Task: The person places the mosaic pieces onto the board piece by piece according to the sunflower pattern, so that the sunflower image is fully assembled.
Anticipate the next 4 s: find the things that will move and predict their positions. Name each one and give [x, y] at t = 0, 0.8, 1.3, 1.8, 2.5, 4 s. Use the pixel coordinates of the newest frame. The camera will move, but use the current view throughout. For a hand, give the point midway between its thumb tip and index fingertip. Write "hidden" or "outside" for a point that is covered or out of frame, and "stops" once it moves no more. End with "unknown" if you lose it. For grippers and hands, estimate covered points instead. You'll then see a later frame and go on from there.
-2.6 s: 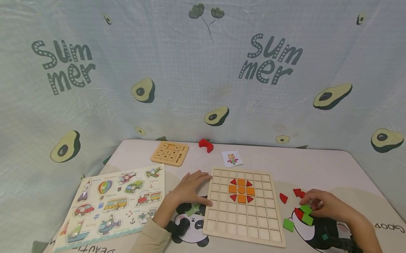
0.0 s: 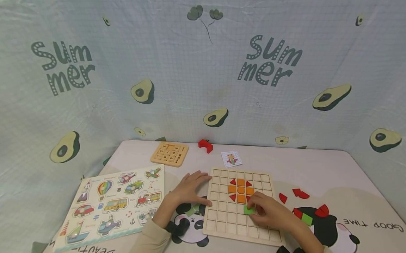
red quarter-circle tile: [283, 198] [283, 198] [283, 198] [283, 198] [283, 198] [270, 202]
right hand: [245, 213] [240, 212] [244, 207] [259, 198] [276, 200] [266, 204]

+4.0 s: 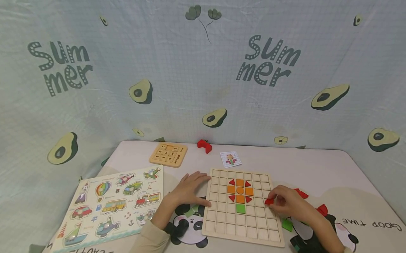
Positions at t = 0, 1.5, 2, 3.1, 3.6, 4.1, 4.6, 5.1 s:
red quarter-circle tile: [269, 202] [251, 210] stops
red quarter-circle tile: [296, 190] [296, 190] [296, 190] [296, 190] [297, 192] [297, 192] [292, 194] [286, 197]
red quarter-circle tile: [303, 195] [303, 195] [303, 195] [303, 195] [303, 195] [303, 195] [303, 195] [296, 198]
right hand: [265, 204] [247, 211] [248, 210] [282, 193] [289, 195] [289, 194] [284, 195] [278, 197]

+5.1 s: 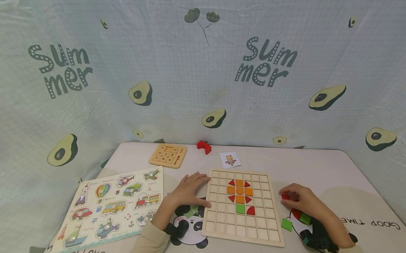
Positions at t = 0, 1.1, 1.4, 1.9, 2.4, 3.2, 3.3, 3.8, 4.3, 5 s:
red quarter-circle tile: [285, 197] [263, 208] [262, 210] [260, 212] stops
right hand: [277, 197] [256, 213] [255, 215] [254, 213] [254, 214] [277, 201] [281, 201] [290, 205] [288, 205] [282, 205]

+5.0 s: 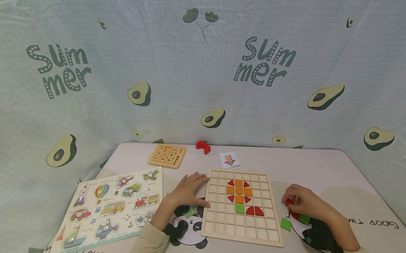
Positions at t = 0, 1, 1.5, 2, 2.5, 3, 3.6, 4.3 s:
red quarter-circle tile: [289, 203] [261, 208] [252, 210] [242, 210] [231, 208] stops
right hand: [281, 205] [256, 211] [244, 214] [235, 214] [227, 213] [225, 212] [237, 210] [260, 206]

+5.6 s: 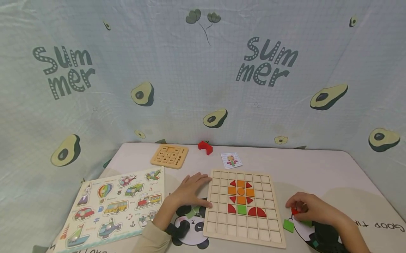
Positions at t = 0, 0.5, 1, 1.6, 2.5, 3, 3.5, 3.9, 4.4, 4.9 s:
red quarter-circle tile: [295, 212] [291, 212] [286, 210] [270, 205] [244, 206] [230, 208] [223, 208] stops
right hand: [287, 212] [286, 211] [281, 211] [266, 206] [240, 209] [225, 210] [220, 211] [220, 212] [219, 212] [224, 211]

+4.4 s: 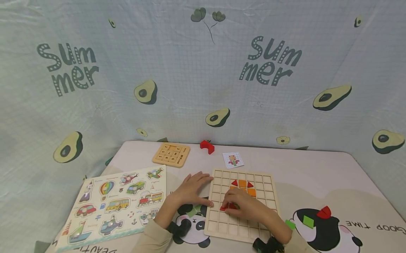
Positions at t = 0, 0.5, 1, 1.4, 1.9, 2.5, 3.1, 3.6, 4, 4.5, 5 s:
green square tile: [291, 224] [291, 224] [291, 224] [291, 224] [291, 224] [290, 226] [289, 219] [288, 218] [289, 219] [287, 216] [273, 215]
right hand: [221, 211] [226, 210] [241, 207] [256, 207] [270, 210] [284, 223] [284, 221] [284, 219] [284, 219] [281, 217] [268, 217]

